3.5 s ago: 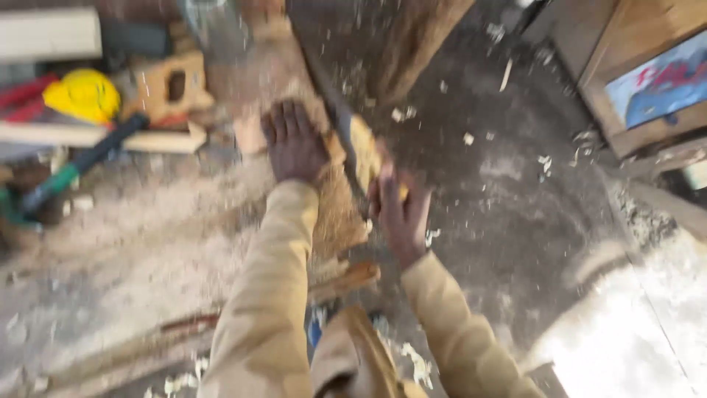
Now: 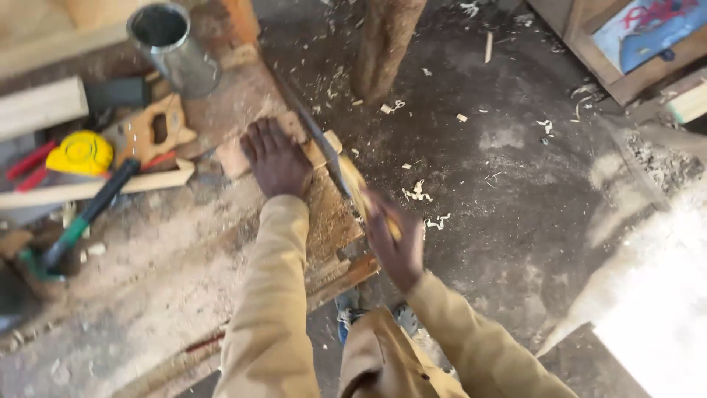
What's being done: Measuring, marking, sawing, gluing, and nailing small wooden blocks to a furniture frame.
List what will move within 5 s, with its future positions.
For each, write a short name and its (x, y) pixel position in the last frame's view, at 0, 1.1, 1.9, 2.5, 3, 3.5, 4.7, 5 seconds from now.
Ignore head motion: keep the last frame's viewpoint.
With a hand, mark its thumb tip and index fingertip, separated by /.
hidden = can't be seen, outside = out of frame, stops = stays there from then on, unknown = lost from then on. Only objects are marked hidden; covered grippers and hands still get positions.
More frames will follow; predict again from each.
hand saw with wooden handle: (327, 149) (304, 142) (334, 207) (339, 207) (320, 166) (337, 216) (56, 123) (59, 146)
small wooden block: (316, 153) (309, 155) (314, 148) (317, 150) (315, 176) (289, 190) (190, 274) (174, 281)
left hand: (292, 138)/(270, 116) (294, 139)/(266, 118) (295, 142)/(268, 119) (297, 141)/(272, 123) (298, 145)/(274, 127) (332, 189)/(319, 168) (196, 290)/(162, 257) (167, 308)/(151, 276)
right hand: (380, 211)/(364, 213) (364, 198)/(350, 183) (420, 282)/(409, 266) (413, 268)/(400, 249) (372, 193)/(359, 187) (414, 243)/(406, 221) (197, 157)/(191, 153) (193, 190)/(194, 182)

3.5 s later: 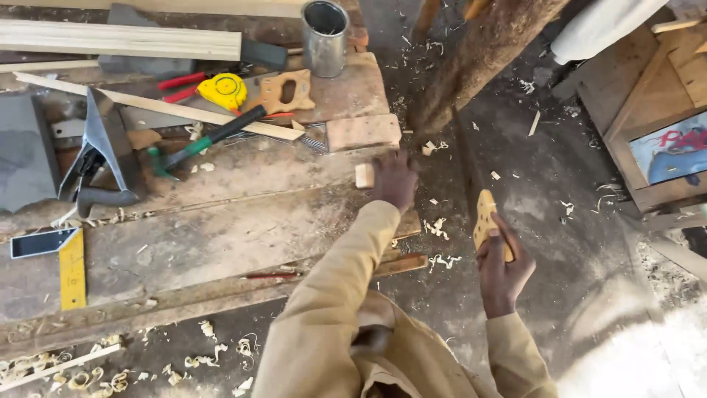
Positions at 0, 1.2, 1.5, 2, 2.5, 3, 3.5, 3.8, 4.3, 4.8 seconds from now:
hand saw with wooden handle: (475, 182) (257, 59) (250, 76) stops
small wooden block: (373, 175) (289, 209) (271, 212) stops
green and black claw hammer: (202, 143) (202, 143) (202, 143) (202, 143) (202, 143) (203, 141) (258, 156) (297, 208) (263, 224) (261, 223)
small steel nail: hidden hidden hidden (237, 172) (171, 210) (187, 214) (204, 218) hidden hidden hidden
left hand: (411, 185)/(408, 164) (291, 222)/(274, 187) (258, 230)/(257, 199) (231, 178)/(230, 167) (184, 209)/(180, 206) (160, 233)/(165, 228) (206, 216)/(212, 212) (236, 207)/(240, 206) (237, 210)/(243, 212) (242, 212)/(247, 213)
right hand: (496, 234)/(494, 215) (331, 120)/(327, 116) (306, 146)/(309, 140) (257, 174)/(261, 173) (178, 212)/(175, 210) (208, 154)/(190, 135) (249, 193)/(260, 198) (300, 237)/(304, 242) (271, 252)/(259, 222) (266, 250)/(256, 220)

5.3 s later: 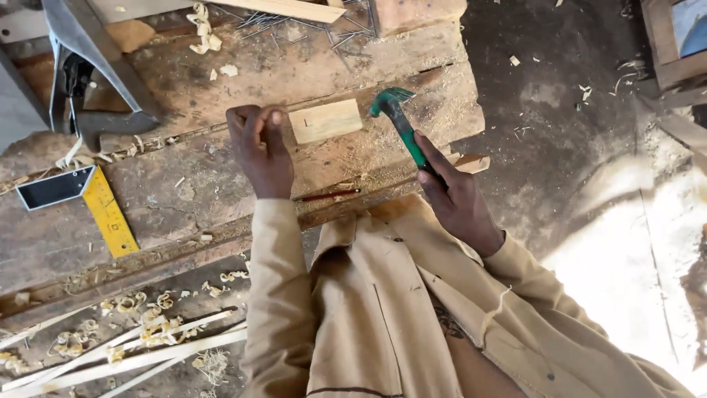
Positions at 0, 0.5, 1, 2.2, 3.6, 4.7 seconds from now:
small wooden block: (326, 121) (326, 121) (326, 121) (360, 118) outside outside
green and black claw hammer: (408, 136) (419, 147) (417, 152) (398, 133) outside outside
left hand: (267, 111)/(280, 110) (287, 143)/(279, 139) (287, 151)/(293, 153) (358, 106)/(360, 106) (19, 313)/outside outside
right hand: (424, 172)/(415, 133) (436, 185)/(425, 151) (436, 186)/(426, 151) (420, 171)/(406, 130) (177, 215)/(130, 181) outside

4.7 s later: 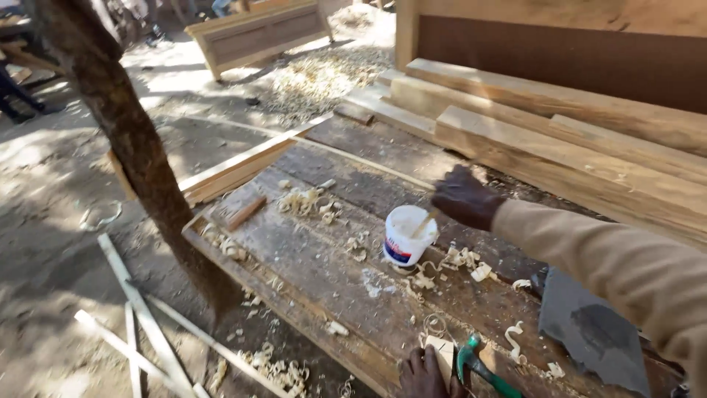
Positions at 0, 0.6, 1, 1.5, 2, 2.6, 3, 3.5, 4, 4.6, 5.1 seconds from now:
small wooden block: (440, 356) (417, 347) (413, 336) hidden hidden (401, 325) (407, 310) (416, 316) (417, 325) (426, 335) (428, 335)
flat wooden glue stick: (433, 214) (459, 199) (459, 195) (454, 213) (485, 231) (487, 246) (486, 296) (506, 340) (505, 350) (508, 355) (514, 342)
left hand: (455, 381)/(430, 346) (415, 356)/(390, 330) (406, 337)/(394, 314) unknown
right hand: (447, 203)/(446, 210) (437, 212)/(458, 210) (446, 201)/(459, 203) (444, 221)/(454, 217) (467, 229)/(482, 236) (493, 243)/(510, 262) (511, 294)/(520, 314) (541, 347)/(510, 327) (552, 359)/(517, 338) (545, 365)/(512, 340) (561, 373)/(528, 347)

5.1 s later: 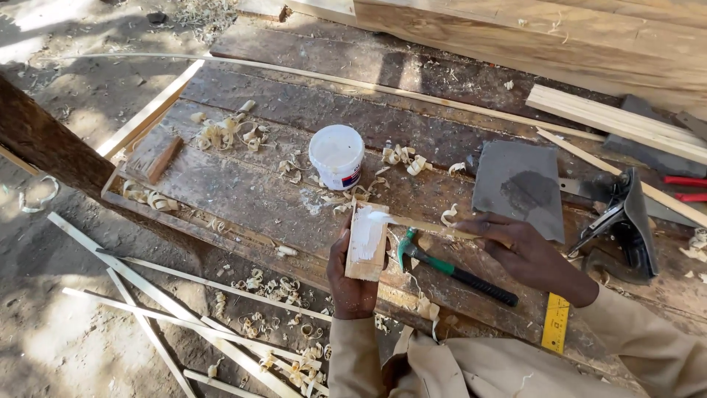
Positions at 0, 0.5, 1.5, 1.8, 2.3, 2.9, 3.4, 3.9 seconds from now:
small wooden block: (367, 241) (365, 236) (367, 240) (369, 244) (363, 228) (357, 221) (352, 231) (371, 259)
flat wooden glue stick: (442, 230) (447, 248) (441, 253) (452, 249) (450, 252) (452, 246) (449, 260) (447, 232)
left hand: (345, 236)/(354, 208) (342, 231)/(355, 206) (347, 235)/(354, 210) (348, 239)/(360, 210) (351, 236)/(348, 209) (351, 238)/(325, 210) (350, 248)/(316, 221) (350, 264)/(348, 224)
right hand: (485, 248)/(454, 232) (490, 259)/(457, 246) (480, 266)/(455, 253) (494, 260)/(468, 247) (486, 272)/(468, 249) (494, 272)/(472, 250) (485, 280)/(464, 257) (497, 251)/(466, 231)

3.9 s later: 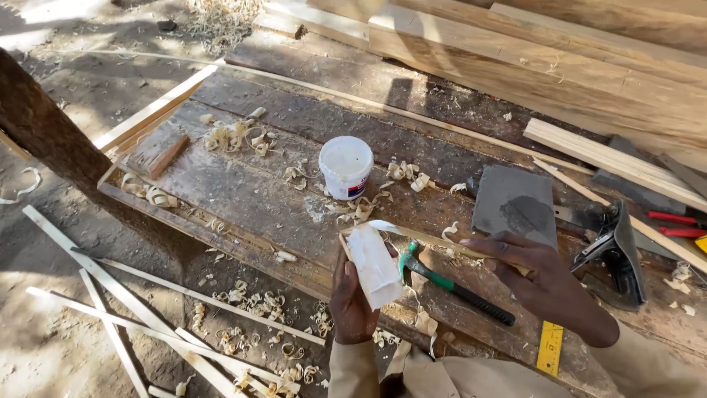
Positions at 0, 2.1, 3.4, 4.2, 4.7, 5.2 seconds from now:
small wooden block: (372, 265) hidden outside outside outside outside
green and black claw hammer: (451, 286) (457, 295) outside outside outside outside
flat wooden glue stick: (447, 244) (409, 133) hidden hidden hidden hidden
left hand: (353, 268)/(352, 230) outside outside outside outside outside
right hand: (494, 267)/(466, 245) (478, 311)/(463, 279) outside outside outside outside

